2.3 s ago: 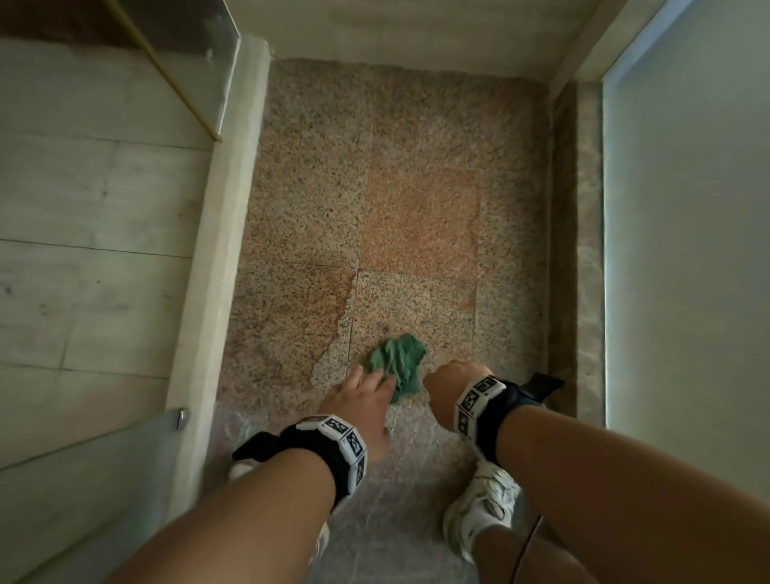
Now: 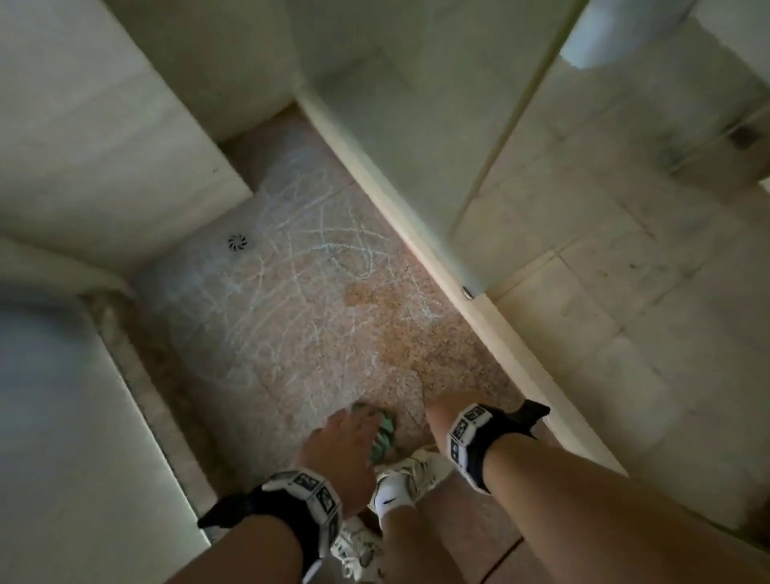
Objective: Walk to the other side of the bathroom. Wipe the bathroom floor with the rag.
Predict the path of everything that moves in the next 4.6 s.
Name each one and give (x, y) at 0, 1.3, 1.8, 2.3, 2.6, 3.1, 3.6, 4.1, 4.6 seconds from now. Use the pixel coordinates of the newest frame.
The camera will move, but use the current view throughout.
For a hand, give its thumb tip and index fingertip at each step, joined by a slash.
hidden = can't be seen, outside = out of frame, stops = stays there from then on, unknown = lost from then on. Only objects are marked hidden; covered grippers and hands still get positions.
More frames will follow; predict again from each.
green rag: (380, 434) (380, 434) (367, 433) (374, 434) (375, 422) (365, 379) (307, 430) (390, 350) (365, 379)
left hand: (372, 458)/(381, 403) (342, 509)/(313, 467) (339, 451)/(311, 431) (341, 442)/(304, 433) (345, 445)/(301, 442) (348, 445)/(301, 448) (334, 459)/(286, 471) (346, 443)/(301, 434) (355, 428)/(317, 407)
right hand: (449, 439)/(437, 416) (382, 409)/(388, 412) (360, 431)/(364, 425) (357, 437)/(353, 421) (371, 454)/(359, 420) (354, 402)/(357, 373) (306, 456)/(287, 436) (374, 376)/(387, 355) (353, 407)/(356, 377)

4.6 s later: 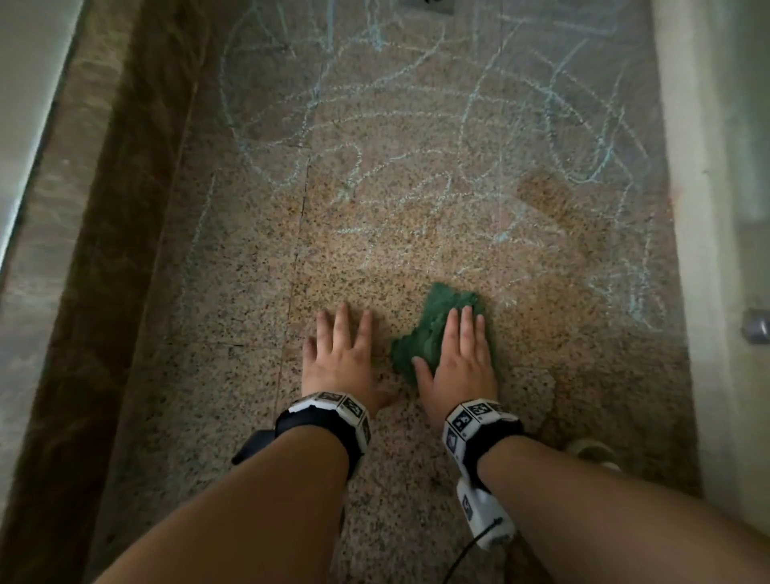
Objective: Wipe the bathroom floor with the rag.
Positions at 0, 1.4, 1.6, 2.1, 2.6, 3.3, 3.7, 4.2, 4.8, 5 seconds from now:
green rag: (440, 331) (520, 292) (606, 289) (511, 309) (612, 304) (652, 357) (666, 339) (657, 294) (649, 317) (645, 289)
left hand: (395, 386)/(363, 302) (473, 384)/(446, 302) (486, 379)/(457, 300) (483, 380)/(457, 300) (494, 375)/(457, 299) stops
right hand: (418, 351)/(459, 309) (493, 311)/(523, 262) (568, 305)/(616, 283) (473, 347)/(501, 302) (578, 319)/(618, 297) (609, 367)/(656, 361) (627, 350)/(674, 340) (625, 308)/(666, 285) (610, 320)/(656, 308) (601, 294)/(642, 273)

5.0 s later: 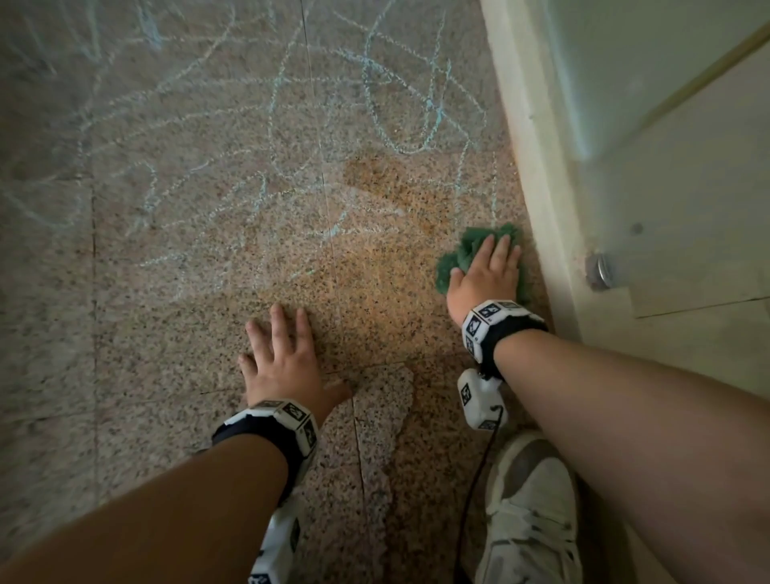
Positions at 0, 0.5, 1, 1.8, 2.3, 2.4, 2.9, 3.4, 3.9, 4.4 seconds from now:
green rag: (479, 256) (407, 283) (475, 258) (370, 287) (434, 249) (411, 240) (236, 304) (394, 264) (315, 290) (386, 303)
left hand: (353, 380)/(295, 305) (355, 379)/(294, 304) (345, 379)/(290, 307) (317, 382)/(248, 312) (313, 383)/(244, 314) (309, 386)/(232, 319) (276, 398)/(175, 349) (297, 396)/(227, 328) (298, 409)/(227, 327) (272, 400)/(222, 331)
right hand: (453, 267)/(491, 235) (402, 302)/(420, 256) (449, 266)/(495, 241) (357, 308)/(379, 263) (411, 260)/(451, 234) (386, 251)/(425, 223) (229, 346)/(221, 292) (380, 294)/(403, 253) (298, 323)/(304, 277) (384, 342)/(394, 294)

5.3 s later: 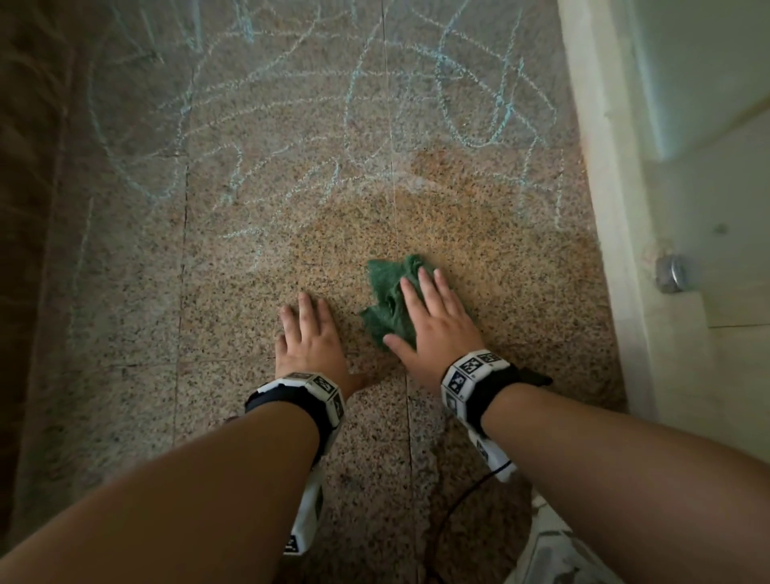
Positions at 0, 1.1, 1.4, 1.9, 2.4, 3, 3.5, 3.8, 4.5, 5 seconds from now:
green rag: (397, 297) (381, 298) (401, 288) (551, 237) (443, 228) (549, 228) (340, 229) (392, 222) (443, 199) (301, 259)
left hand: (372, 375)/(314, 295) (363, 370)/(316, 297) (393, 348)/(356, 276) (436, 349)/(392, 270) (414, 353)/(378, 273) (408, 353)/(366, 270) (369, 352)/(310, 281) (369, 356)/(308, 281) (363, 354)/(310, 280) (325, 363)/(290, 300)
right hand: (389, 331)/(407, 276) (373, 332)/(371, 285) (392, 319)/(401, 270) (538, 256)/(576, 229) (430, 252)/(435, 211) (538, 251)/(571, 223) (331, 258)/(333, 215) (397, 251)/(403, 206) (422, 224)/(449, 189) (303, 299)/(290, 253)

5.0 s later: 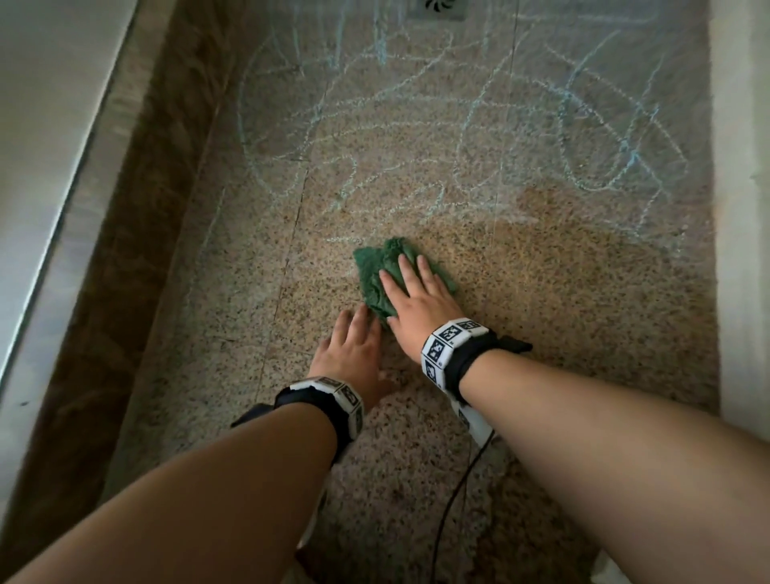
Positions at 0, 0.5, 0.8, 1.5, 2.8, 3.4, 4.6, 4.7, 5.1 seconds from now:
green rag: (395, 275) (409, 292) (399, 278) (319, 293) (213, 246) (201, 337) (225, 247) (217, 250) (369, 267)
left hand: (398, 377)/(375, 310) (389, 277)/(382, 225) (426, 317)/(422, 271) (336, 316)/(315, 278) (244, 263)/(215, 229) (227, 357)/(194, 320) (254, 266)/(219, 234) (248, 268)/(212, 240) (382, 303)/(373, 254)
right hand: (388, 312)/(384, 266) (466, 302)/(449, 250) (461, 291)/(459, 240) (390, 281)/(401, 235) (339, 327)/(374, 249) (336, 326)/(371, 248) (380, 305)/(432, 228) (379, 304)/(432, 227) (389, 307)/(432, 228)

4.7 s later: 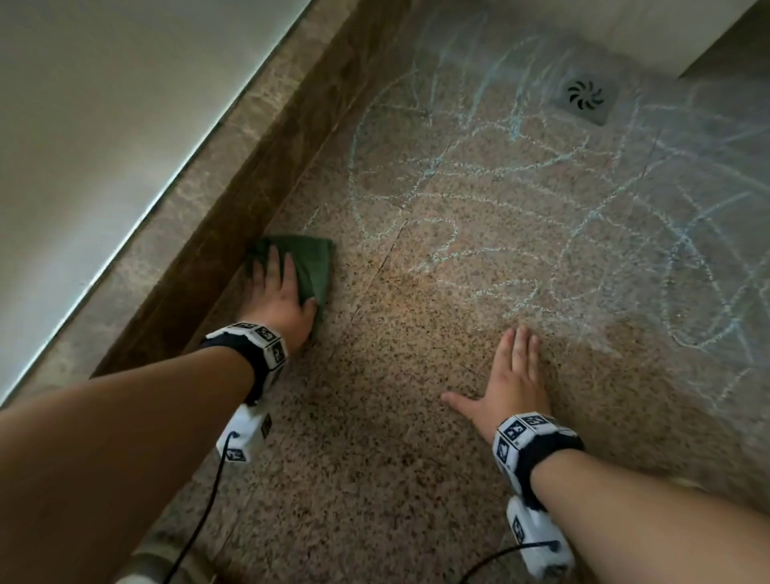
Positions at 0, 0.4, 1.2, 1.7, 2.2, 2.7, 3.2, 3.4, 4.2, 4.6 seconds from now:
green rag: (292, 272) (442, 346) (399, 266) (417, 313) (327, 263) (330, 220) (306, 222) (305, 224) (361, 231) (353, 223)
left hand: (314, 298)/(287, 255) (441, 385)/(447, 331) (409, 301)/(400, 248) (435, 354)/(421, 302) (342, 288)/(317, 246) (340, 245)/(320, 188) (315, 247)/(300, 207) (318, 252)/(307, 212) (373, 264)/(369, 222) (368, 254)/(368, 215)
right hand: (439, 387)/(515, 326) (446, 391)/(516, 327) (452, 391)/(536, 336) (427, 386)/(471, 311) (385, 375)/(419, 290) (382, 374)/(418, 288) (382, 375)/(416, 287) (397, 374)/(449, 291) (434, 388)/(507, 321) (435, 389)/(506, 321)

